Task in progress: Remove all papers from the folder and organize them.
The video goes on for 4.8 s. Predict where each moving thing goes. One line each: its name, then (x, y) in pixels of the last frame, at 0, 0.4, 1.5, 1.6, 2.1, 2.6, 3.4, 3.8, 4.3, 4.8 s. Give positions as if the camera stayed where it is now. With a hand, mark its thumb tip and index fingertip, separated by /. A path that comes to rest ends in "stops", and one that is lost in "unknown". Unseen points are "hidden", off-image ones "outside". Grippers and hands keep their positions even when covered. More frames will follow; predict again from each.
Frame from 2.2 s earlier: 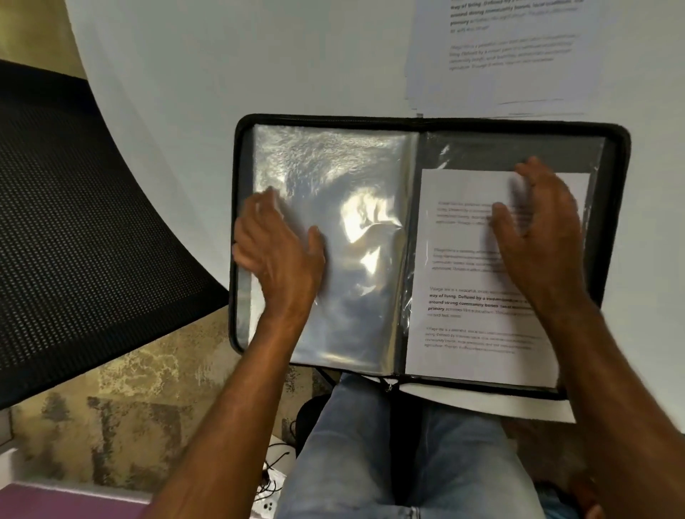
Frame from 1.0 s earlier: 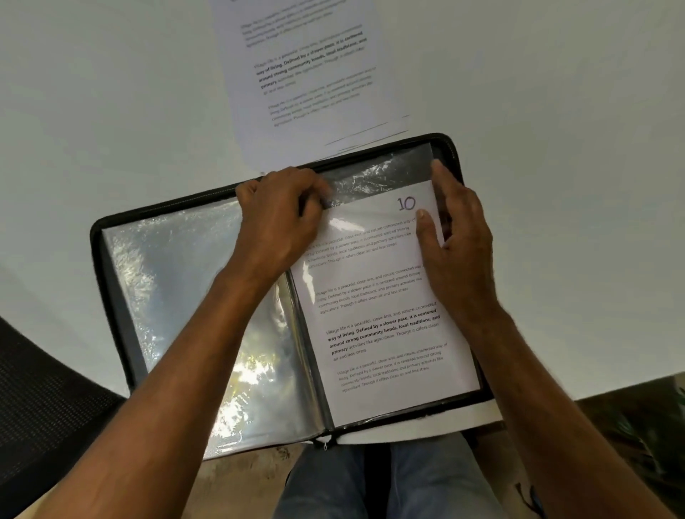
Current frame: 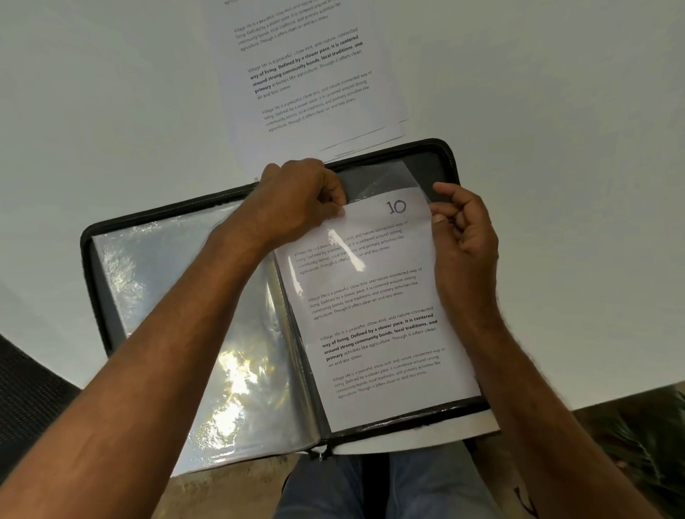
printed sheet numbered 10: (372, 308) (367, 238) (342, 200) (338, 188) (306, 57) (301, 51) stops
bunch of clear plastic sleeves: (209, 337) (209, 337) (209, 337) (209, 337) (209, 337) (209, 337) (209, 337) (214, 335) (211, 336) (268, 330)
single clear plastic sleeve: (372, 297) (378, 299) (369, 297) (368, 296) (369, 296) (368, 292) (376, 295) (374, 291) (378, 290) (395, 292)
left hand: (340, 208)/(339, 205) (328, 133)/(324, 133) (265, 172)/(263, 177) (259, 158)/(259, 163) (211, 25)/(219, 28) (206, 16)/(203, 3) (208, 267)/(172, 244) (171, 301)/(110, 292) (122, 293)/(136, 296) (216, 256)/(232, 242)
right hand: (442, 215)/(441, 192) (432, 222)/(439, 199) (424, 220)/(430, 206) (424, 221)/(429, 205) (422, 224)/(423, 204) (421, 226)/(421, 208) (409, 231)/(429, 186) (408, 233)/(430, 187) (412, 236)/(435, 189) (419, 235)/(438, 188)

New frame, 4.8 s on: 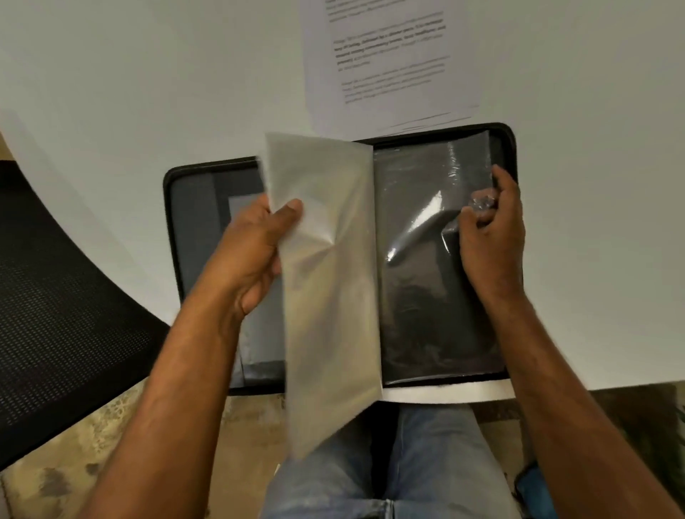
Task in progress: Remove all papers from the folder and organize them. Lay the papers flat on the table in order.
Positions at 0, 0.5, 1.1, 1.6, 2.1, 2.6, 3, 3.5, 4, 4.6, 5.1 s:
printed sheet numbered 10: (389, 30) (389, 30) (389, 30) (389, 30) (389, 30) (389, 30) (389, 30) (377, 15) outside (396, 35) (521, 86)
stack of printed papers: (389, 39) (389, 39) (389, 39) (389, 39) (389, 39) (377, 11) (378, 8) (379, 9) outside (399, 19) (553, 66)
bunch of clear plastic sleeves: (326, 278) (405, 274) (412, 272) (410, 278) stops
single clear plastic sleeve: (439, 262) (467, 229) hidden hidden hidden hidden hidden hidden hidden hidden hidden
left hand: (296, 206)/(307, 196) (449, 201)/(428, 194) (461, 213)/(451, 186) (451, 192)/(448, 178) (322, 54)/(297, 37) (343, 28)/(329, 40) (324, 15)/(324, 29) (333, 39)/(315, 30) (335, 45)/(331, 17) (334, 112)/(336, 78) (415, 142)/(424, 95)
right hand: (472, 212)/(496, 170) (493, 195)/(495, 174) (484, 204)/(497, 175) (477, 205)/(481, 181) (439, 93)/(475, 46) (404, 90)/(458, 39) (406, 92)/(456, 40) (413, 80)/(458, 33) (483, 27)/(504, 7) (495, 95)/(493, 53) (678, 153)/outside

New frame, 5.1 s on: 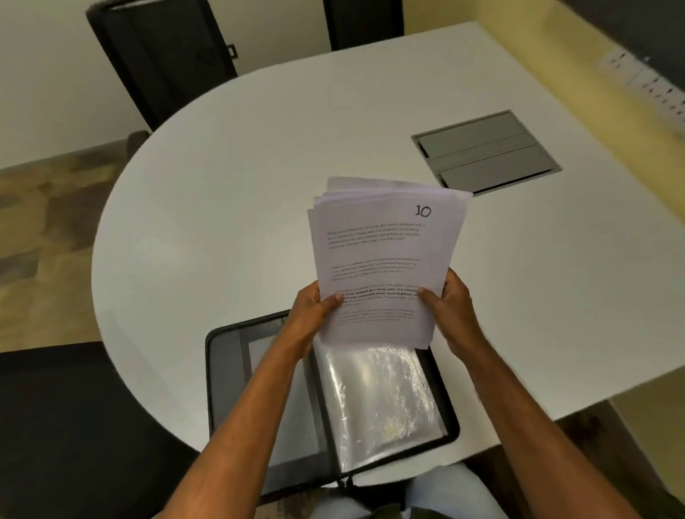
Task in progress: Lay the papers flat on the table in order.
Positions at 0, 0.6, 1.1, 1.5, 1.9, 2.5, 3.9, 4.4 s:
printed sheet numbered 10: (380, 273) (478, 288) (480, 310) (455, 310) (385, 335) (325, 350) (312, 338) (296, 343)
stack of printed papers: (380, 270) (489, 283) (492, 305) (464, 307) (388, 335) (324, 352) (323, 333) (297, 342)
printed sheet numbered 1: hidden hidden hidden hidden hidden hidden (371, 271) (374, 256)
left hand: (344, 297)/(345, 281) (450, 291)/(450, 276) (457, 305)/(458, 289) (431, 286)/(438, 290) (342, 325)/(347, 316) (267, 365)/(272, 349) (276, 357)/(281, 339) (255, 362)/(254, 350)
right hand: (425, 289)/(426, 266) (536, 308)/(543, 292) (540, 326)/(544, 313) (523, 309)/(515, 304) (437, 321)/(433, 327) (364, 329)/(363, 340) (378, 290)/(388, 305) (412, 240)/(406, 242)

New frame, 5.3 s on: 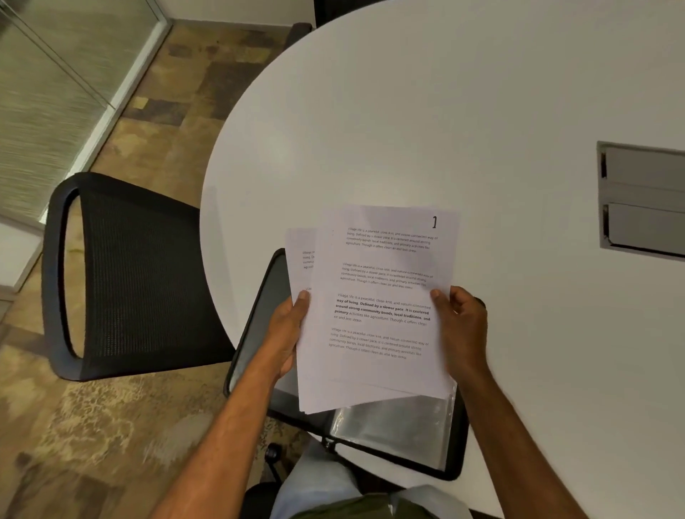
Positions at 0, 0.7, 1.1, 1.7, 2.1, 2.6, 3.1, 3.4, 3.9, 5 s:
printed sheet numbered 10: (303, 262) (257, 254) (255, 262) (227, 265) (234, 260) (244, 263) (255, 257) (266, 257) stops
stack of printed papers: (359, 316) (302, 286) (300, 292) (281, 290) (288, 290) (296, 295) (301, 290) (306, 289) (310, 290) (313, 288)
printed sheet numbered 1: (387, 300) (371, 231) (383, 204) (370, 190) (338, 193) (332, 191) stops
printed sheet numbered 2: hidden (309, 281) (304, 287) (282, 284) (291, 286) (298, 290) (307, 283) (322, 280) (330, 277) (407, 229)
left hand: (310, 296)/(319, 291) (269, 278)/(272, 272) (263, 288)/(267, 281) (246, 287)/(248, 277) (251, 288)/(254, 277) (259, 289)/(263, 281) (268, 286)/(273, 279) (275, 282)/(281, 276) stops
right hand: (434, 291)/(431, 302) (399, 227)/(397, 238) (404, 202)/(414, 198) (369, 225)/(391, 203) (343, 226)/(358, 204) (340, 220)/(352, 200) (341, 262)/(350, 261) (353, 272)/(357, 281) (364, 273)/(357, 274) (432, 239)/(449, 228)

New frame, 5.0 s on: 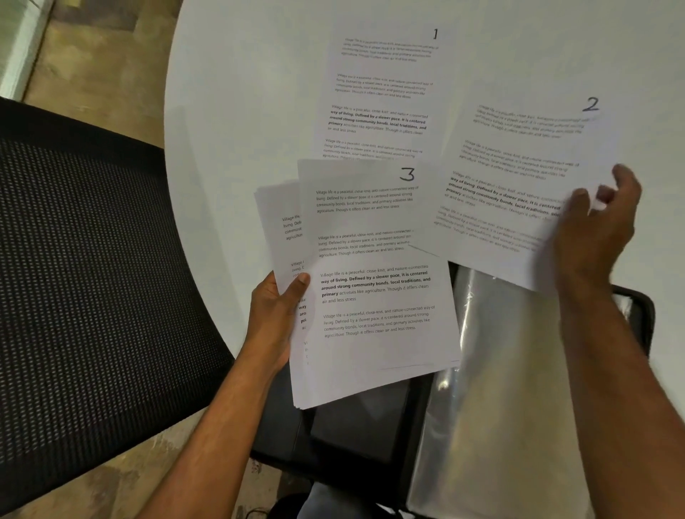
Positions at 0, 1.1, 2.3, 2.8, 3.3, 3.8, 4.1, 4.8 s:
printed sheet numbered 10: (281, 233) (281, 226) (443, 214) (504, 265) (502, 269) (524, 278) (527, 287) (560, 291)
stack of printed papers: (366, 284) (371, 282) (471, 269) (504, 265) (506, 269) (526, 278) (530, 288) (562, 292)
printed sheet numbered 2: (519, 177) (518, 135) (522, 125) stops
printed sheet numbered 3: (375, 276) (379, 277) (552, 253) (651, 178) (681, 159) (677, 158) (683, 135) (683, 135)
left hand: (307, 277)/(307, 262) (309, 274)/(311, 259) (454, 258)/(446, 242) (463, 262)/(453, 245) (466, 264)/(455, 247) (482, 273)/(476, 257) (482, 282)/(477, 264) (512, 272)/(506, 252)
right hand: (582, 195)/(612, 174) (496, 181)/(520, 146) (652, 241)/(637, 268) outside (641, 203)/outside (642, 199)/outside outside outside

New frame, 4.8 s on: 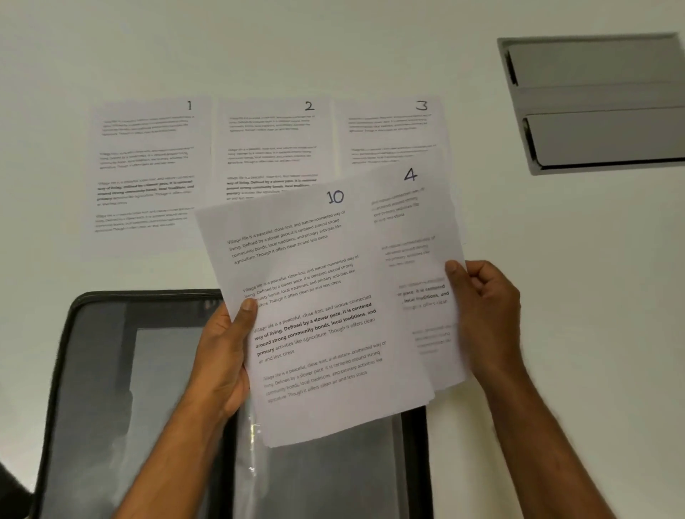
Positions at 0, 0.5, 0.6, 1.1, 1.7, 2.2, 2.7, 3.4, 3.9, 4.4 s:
printed sheet numbered 10: (312, 306) (377, 284) (383, 280) (396, 271) (412, 264) (400, 283) (333, 321) (358, 320) (462, 299) (487, 286)
stack of printed papers: (315, 306) (377, 284) (383, 280) (396, 271) (412, 264) (410, 283) (347, 319) (380, 317) (488, 298) (514, 282)
printed sheet numbered 4: (417, 268) (503, 185) (508, 178) (513, 172) (523, 156) stops
left hand: (254, 302)/(260, 284) (329, 278)/(330, 263) (336, 275)/(336, 261) (348, 262)/(351, 250) (359, 256)/(359, 246) (351, 287)/(349, 267) (281, 324)/(287, 304) (307, 335)/(310, 312) (408, 306)/(408, 285) (432, 296)/(429, 277)
right hand: (454, 262)/(448, 280) (567, 175)/(559, 192) (569, 167)/(563, 184) (575, 153)/(568, 166) (484, 235)/(471, 242) (476, 272)/(476, 286) (436, 311)/(427, 323) (472, 330)/(508, 364) (620, 287)/(619, 308) (642, 275)/(652, 266)

